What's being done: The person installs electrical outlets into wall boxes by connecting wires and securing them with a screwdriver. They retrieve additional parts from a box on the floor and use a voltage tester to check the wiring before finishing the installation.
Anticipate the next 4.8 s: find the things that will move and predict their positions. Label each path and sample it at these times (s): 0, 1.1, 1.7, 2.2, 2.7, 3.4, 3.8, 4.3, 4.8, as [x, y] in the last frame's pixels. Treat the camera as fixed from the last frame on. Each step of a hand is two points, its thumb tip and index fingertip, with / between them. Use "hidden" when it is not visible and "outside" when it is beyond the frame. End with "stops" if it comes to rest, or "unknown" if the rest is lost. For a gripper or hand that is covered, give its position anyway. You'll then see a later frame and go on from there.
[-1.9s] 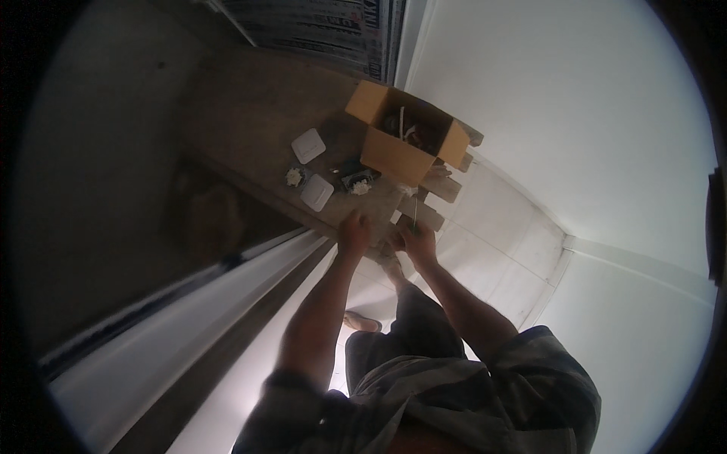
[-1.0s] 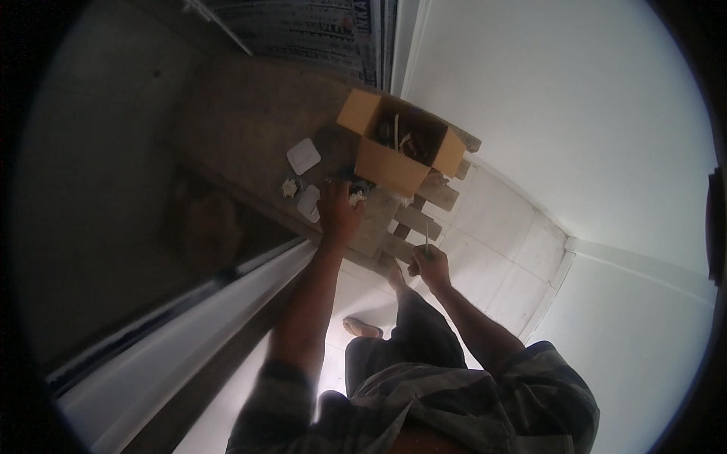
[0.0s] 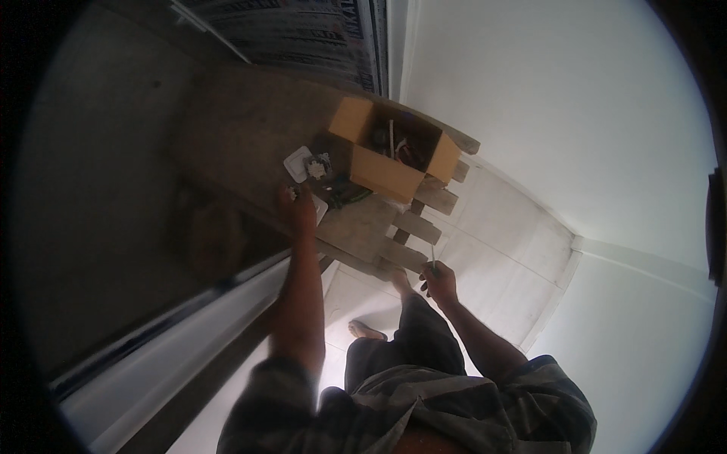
green-handled tester screwdriver: [434, 263] [426, 269] [400, 289] [372, 357] [381, 342] [322, 367] hidden hidden hidden
left hand: [310, 186]/[284, 185] [331, 232]/[313, 224] [291, 412]/[278, 409] unknown
right hand: [424, 268]/[422, 267] [419, 274]/[419, 260] [396, 297]/[394, 291] [373, 362]/[370, 355] [380, 346]/[379, 344] [324, 370]/[323, 363] unknown

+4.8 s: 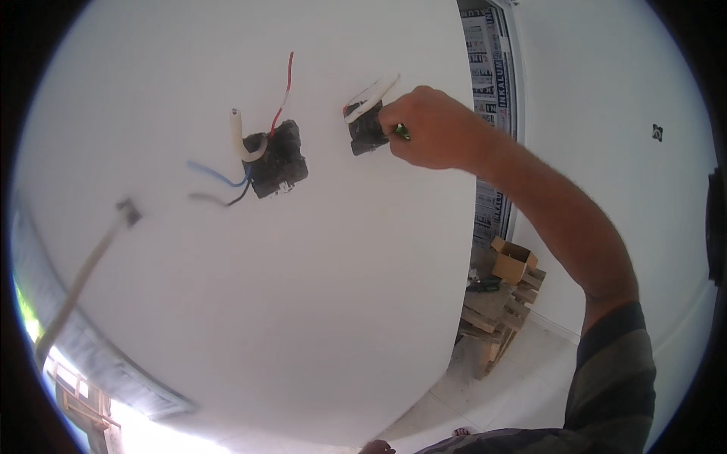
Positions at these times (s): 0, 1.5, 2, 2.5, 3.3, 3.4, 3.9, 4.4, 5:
green-handled tester screwdriver: [400, 132] [391, 139] [366, 151] [370, 145] [376, 137] [376, 136] [376, 137] [376, 138] [373, 131]
left hand: [402, 444]/[396, 442] [391, 451]/[385, 451] outside outside outside outside outside outside outside
right hand: [399, 137]/[401, 135] [380, 136]/[378, 131] [370, 154]/[365, 145] [374, 163]/[372, 153] [367, 155]/[363, 146] [370, 141]/[366, 137] [369, 152]/[370, 151] [377, 134]/[373, 139] [371, 147]/[365, 140]

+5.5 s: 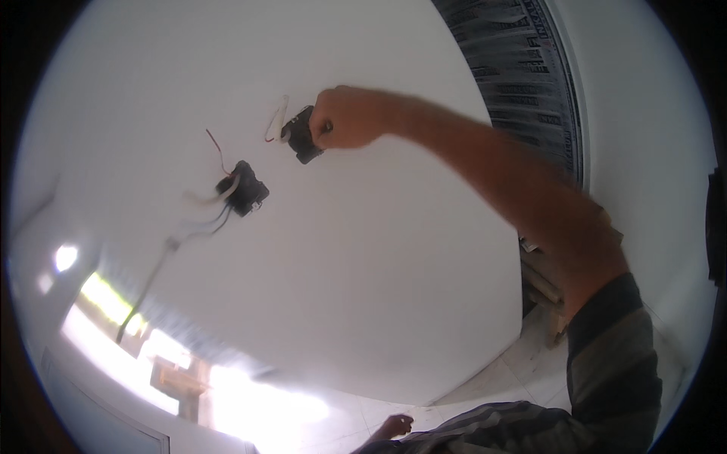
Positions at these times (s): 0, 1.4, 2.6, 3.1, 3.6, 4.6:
green-handled tester screwdriver: [325, 127] [429, 119] [444, 140] [435, 146] [276, 167] [267, 183]
left hand: [411, 417]/[413, 417] [320, 168]/[303, 151] [333, 177]/[295, 159] [309, 204]/[281, 195] [287, 228]/[277, 236] [307, 275]/[298, 275]
right hand: [329, 139]/[330, 140] [436, 115]/[431, 116] [454, 140]/[446, 141] [443, 152]/[433, 146] [279, 172]/[283, 169] [272, 183]/[277, 184]

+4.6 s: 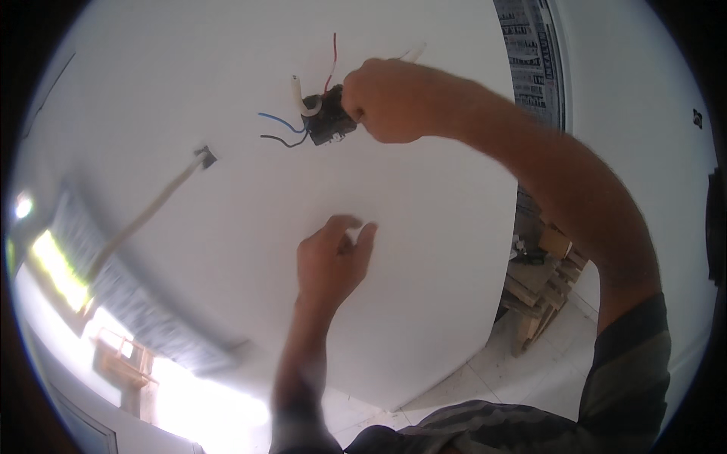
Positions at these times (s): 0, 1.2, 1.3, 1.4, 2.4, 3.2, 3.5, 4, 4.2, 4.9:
green-handled tester screwdriver: [359, 113] hidden hidden hidden hidden hidden hidden hidden hidden [374, 122]
left hand: [364, 229]/[352, 229] [460, 309]/[450, 304] [456, 311]/[446, 306] [437, 321]/[428, 318] [476, 333]/[469, 326] [516, 342]/[512, 333] [544, 350]/[540, 339] [524, 339]/[521, 328] [505, 338]/[497, 332] [510, 329]/[503, 321]
right hand: [369, 114]/[368, 118] [370, 126]/[368, 126] [372, 128]/[371, 128] [381, 135]/[381, 135] [381, 126]/[376, 125] [379, 140]/[372, 134] [381, 127]/[374, 121] [377, 144]/[375, 141] [381, 114]/[375, 119] [369, 121]/[369, 122]

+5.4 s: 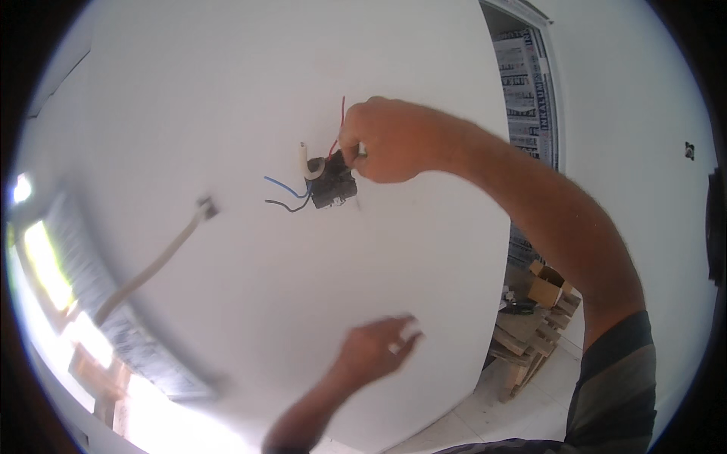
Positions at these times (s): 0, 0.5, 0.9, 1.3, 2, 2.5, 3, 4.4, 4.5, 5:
green-handled tester screwdriver: [359, 150] [473, 192] [521, 270] [518, 322] [515, 334] [509, 338] [511, 344] [502, 359] stops
left hand: [419, 335]/[413, 323] [369, 219]/[336, 188] [346, 231]/[320, 191] [344, 242]/[302, 196] [353, 228]/[315, 180] [349, 203]/[321, 197] [328, 154]/[314, 165] [352, 227]/[314, 184] [355, 233]/[318, 191] [350, 222]/[318, 186]
right hand: [370, 165]/[369, 170] [479, 199]/[469, 195] [529, 276]/[520, 272] [524, 324]/[517, 320] [521, 336]/[515, 334] [515, 342]/[510, 337] [518, 346]/[513, 344] [507, 361]/[502, 360] stops

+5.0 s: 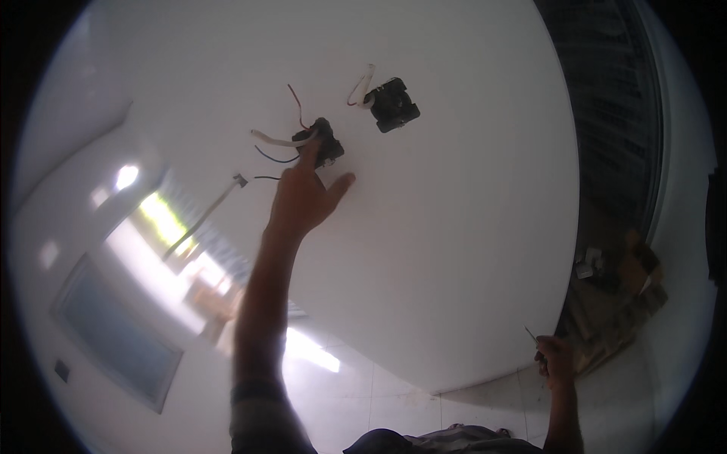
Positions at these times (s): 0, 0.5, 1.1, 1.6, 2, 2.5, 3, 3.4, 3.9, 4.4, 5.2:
green-handled tester screwdriver: [537, 342] [526, 297] [363, 177] [362, 176] [363, 177] [344, 168] [353, 170] [348, 172] [340, 170] [354, 166] [342, 163]
left hand: [351, 178]/[326, 149] [361, 193]/[352, 193] [351, 172]/[372, 180] [354, 169]/[374, 174] [352, 170]/[372, 175] [348, 162]/[365, 161] [345, 160]/[358, 161] [348, 155]/[361, 152] [343, 155]/[355, 156] [351, 151]/[365, 142] [340, 157]/[352, 153]
right hand: [540, 345]/[539, 341] [525, 304]/[523, 296] [359, 180]/[362, 174] [360, 181]/[359, 173] [364, 182]/[358, 173] [356, 187]/[351, 170] [356, 182]/[353, 168] [356, 184]/[354, 171] [341, 174]/[347, 169] [351, 173]/[352, 159] [349, 172]/[349, 158]

